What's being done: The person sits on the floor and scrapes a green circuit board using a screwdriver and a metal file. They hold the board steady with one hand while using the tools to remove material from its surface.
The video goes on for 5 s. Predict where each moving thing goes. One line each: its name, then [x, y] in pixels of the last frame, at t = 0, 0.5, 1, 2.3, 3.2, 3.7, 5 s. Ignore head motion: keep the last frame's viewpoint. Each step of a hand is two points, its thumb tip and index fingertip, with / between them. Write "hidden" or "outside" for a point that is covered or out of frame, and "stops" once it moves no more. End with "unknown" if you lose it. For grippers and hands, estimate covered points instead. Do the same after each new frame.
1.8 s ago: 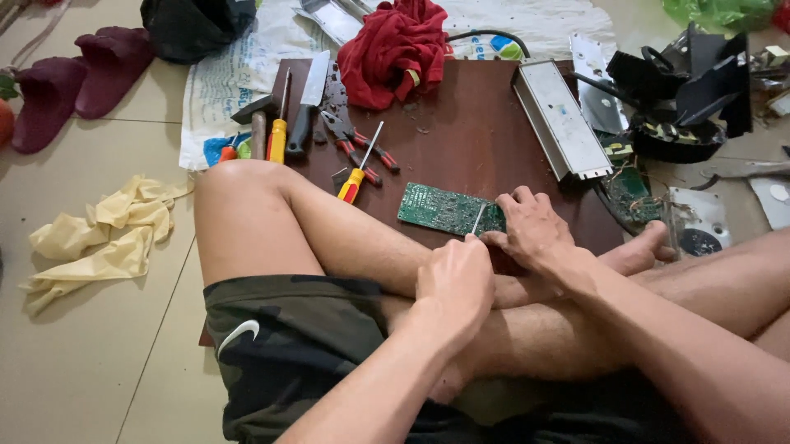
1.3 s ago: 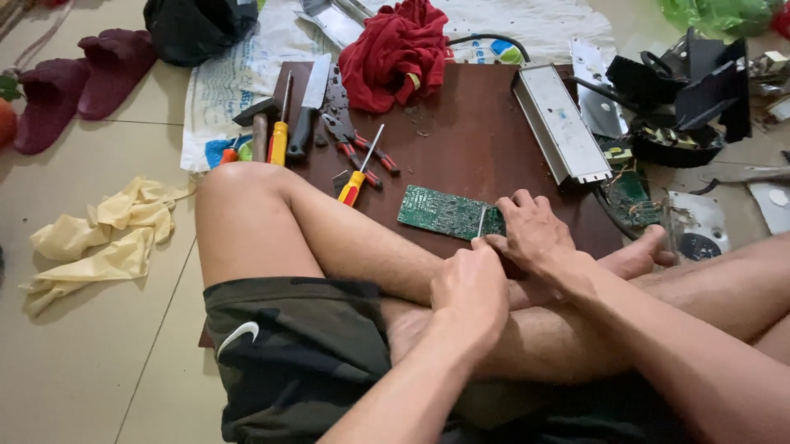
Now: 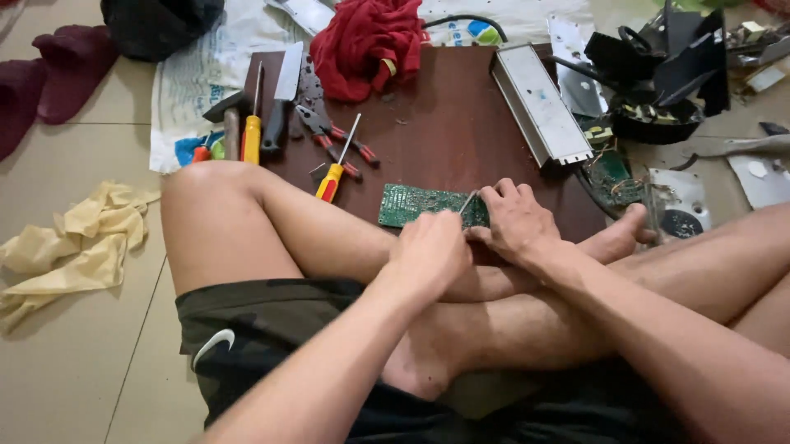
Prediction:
blue-handled long screwdriver: [458, 216] [447, 231] [452, 209] [455, 229] [448, 230] stops
left hand: [457, 240]/[449, 242] [442, 234]/[451, 259] [457, 233]/[452, 232] [456, 264]/[455, 266] [444, 258]/[455, 260] [429, 255]/[436, 244] [430, 259]/[432, 255]

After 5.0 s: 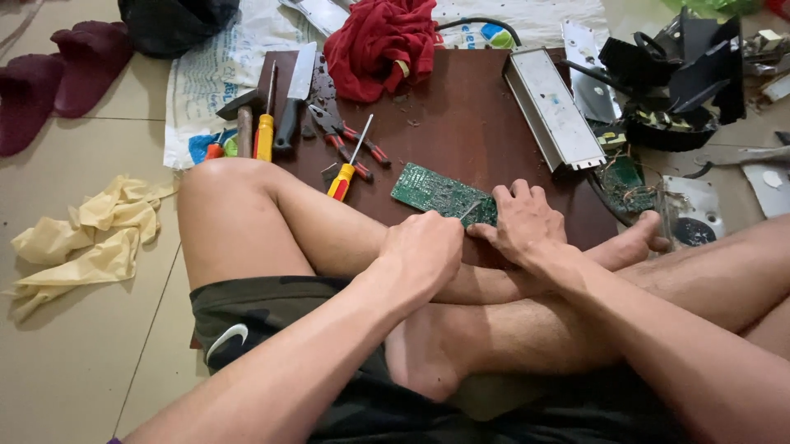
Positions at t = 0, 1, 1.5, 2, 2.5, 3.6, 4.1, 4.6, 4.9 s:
blue-handled long screwdriver: [458, 222] [451, 230] [462, 226] [458, 232] [459, 240] [461, 241] [461, 242] [471, 228] [476, 227]
left hand: [441, 255]/[442, 252] [443, 244]/[455, 255] [457, 253]/[470, 251] [444, 250]/[456, 236] [445, 254]/[461, 250] [449, 256]/[467, 249] [450, 253]/[460, 248] [461, 253]/[470, 255] [465, 266]/[466, 259]
right hand: [475, 228]/[501, 204] [474, 231]/[497, 205] [474, 229]/[497, 202] [474, 227]/[497, 199] [483, 206]/[486, 203] [487, 201]/[497, 197] [524, 191]/[522, 185] [488, 241]/[513, 213] [490, 239]/[514, 214]

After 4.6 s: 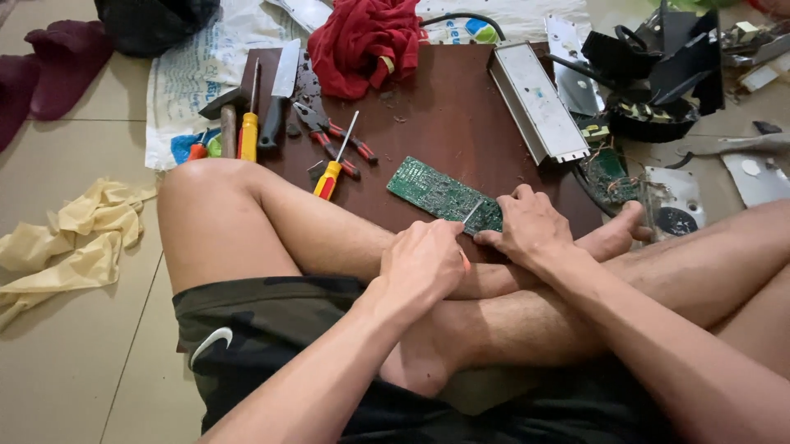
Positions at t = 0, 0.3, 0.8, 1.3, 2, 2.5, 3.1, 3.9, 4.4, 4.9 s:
blue-handled long screwdriver: [462, 226] [466, 225] [444, 238] [446, 238] [465, 241] [467, 224] [448, 225] [442, 216] [443, 220] [443, 230]
left hand: [452, 251]/[461, 253] [456, 264]/[457, 257] [433, 268]/[439, 265] [439, 270]/[438, 270] [463, 261]/[459, 272] [457, 255]/[461, 251] [430, 243]/[441, 248] [408, 232]/[421, 235] [412, 237]/[429, 238] [421, 255]/[432, 256]

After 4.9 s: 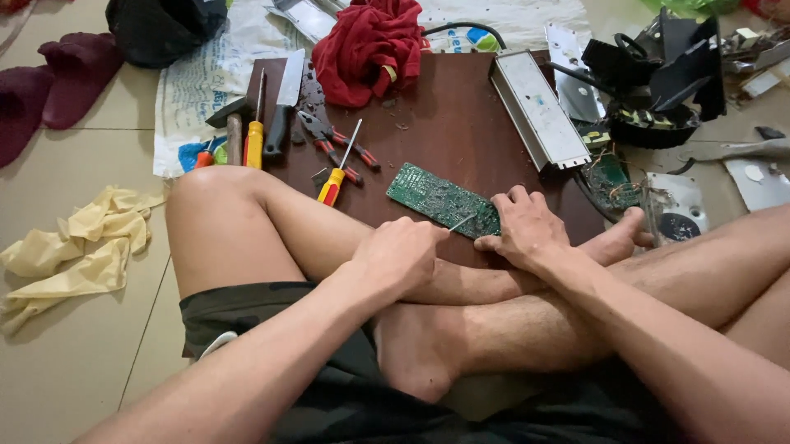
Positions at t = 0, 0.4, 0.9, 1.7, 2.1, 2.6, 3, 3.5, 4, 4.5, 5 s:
green circuit board: [453, 205] [452, 203] [453, 203] [449, 201] [452, 197] [450, 196] [449, 197] [448, 199] [447, 200] [450, 199] [477, 193]
blue-handled long screwdriver: [447, 232] [448, 226] [446, 222] [451, 228] [463, 227] [454, 229] [455, 233] [456, 234] [452, 233] [459, 229] [411, 173]
left hand: [426, 257]/[436, 258] [427, 246]/[430, 246] [426, 233]/[427, 231] [436, 264]/[445, 251] [447, 247]/[464, 239] [439, 257]/[453, 244] [444, 263]/[454, 253] [447, 270]/[448, 256] [443, 257]/[450, 244] [449, 259]/[455, 254] [404, 191]/[406, 190]
right hand: [479, 245]/[498, 204] [481, 243]/[499, 204] [480, 244]/[499, 205] [475, 238]/[492, 203] [479, 238]/[496, 204] [479, 236]/[494, 199] [477, 234]/[493, 196] [476, 240]/[494, 198] [474, 241]/[493, 199] [476, 239]/[496, 202] [478, 216]/[497, 205]

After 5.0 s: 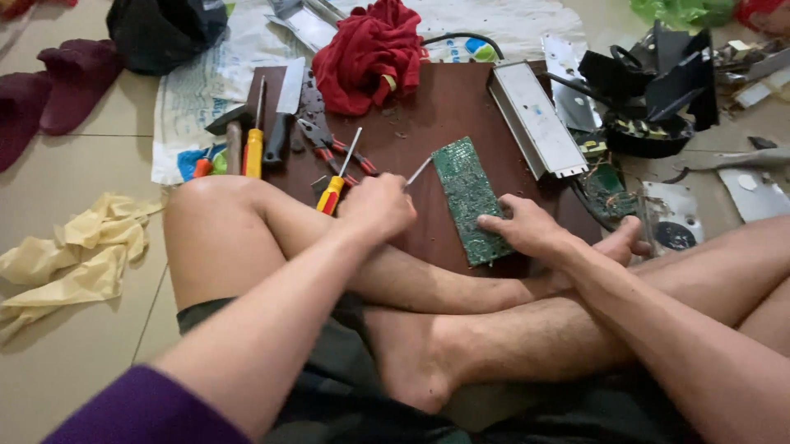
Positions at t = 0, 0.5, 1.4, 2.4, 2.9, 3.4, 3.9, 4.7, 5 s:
green circuit board: [473, 201] [474, 202] [469, 206] [463, 208] [464, 205] [464, 202] [463, 207] [456, 211] [466, 213]
blue-handled long screwdriver: [409, 181] [385, 183] stops
yellow and red handled screwdriver: [339, 175] [347, 164] [448, 233] [448, 236] [444, 240] [449, 229] [443, 241] [428, 250] [426, 260]
left hand: [401, 199]/[403, 198] [352, 187]/[338, 185] [439, 245]/[452, 245] [433, 265]/[442, 260] [446, 237]/[456, 228] [435, 261]/[444, 238] [447, 240]/[445, 229] [436, 247]/[438, 236] [427, 277]/[440, 262]
right hand: [474, 224]/[493, 213] [488, 218]/[487, 211] [483, 226]/[484, 216] [481, 230]/[481, 213] [480, 226]/[480, 209] [486, 222]/[486, 201] [476, 227]/[479, 216] [476, 234]/[487, 221] [494, 247]/[499, 201]

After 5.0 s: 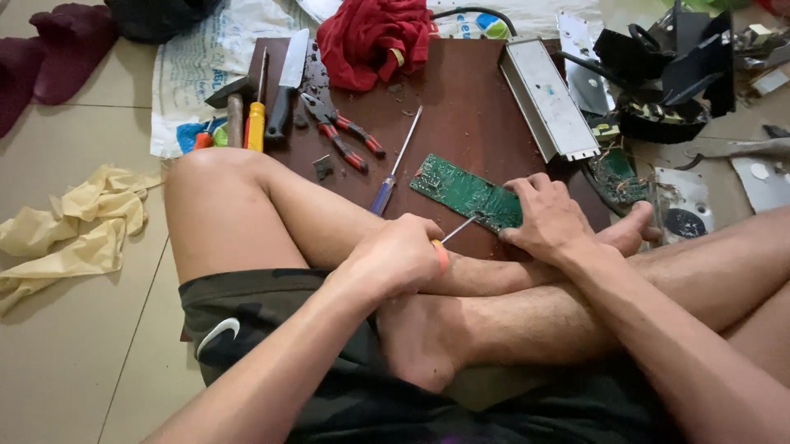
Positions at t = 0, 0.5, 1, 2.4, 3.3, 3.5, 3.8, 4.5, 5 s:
green circuit board: [476, 199] [477, 197] [476, 194] [474, 194] [476, 190] [464, 199] [480, 193] [488, 199] [508, 183]
blue-handled long screwdriver: [397, 163] [397, 163] [397, 163] [458, 237] [483, 237] [484, 210] [445, 222] [442, 221] [453, 239]
yellow and red handled screwdriver: [439, 243] [462, 236] [422, 197] [349, 157] stops
left hand: [438, 261]/[451, 246] [457, 253]/[462, 252] [415, 211]/[430, 222] [446, 267]/[441, 260] [509, 288]/[523, 284] [481, 238]/[479, 234] [432, 237]/[442, 222] [431, 232]/[441, 221] [440, 249]/[453, 253]
right hand: [504, 234]/[510, 188] [505, 234]/[522, 199] [505, 231]/[522, 199] [499, 234]/[520, 199] [503, 233]/[520, 199] [500, 239]/[511, 198] [494, 239]/[523, 196] [502, 222]/[501, 210] [505, 213]/[511, 204]

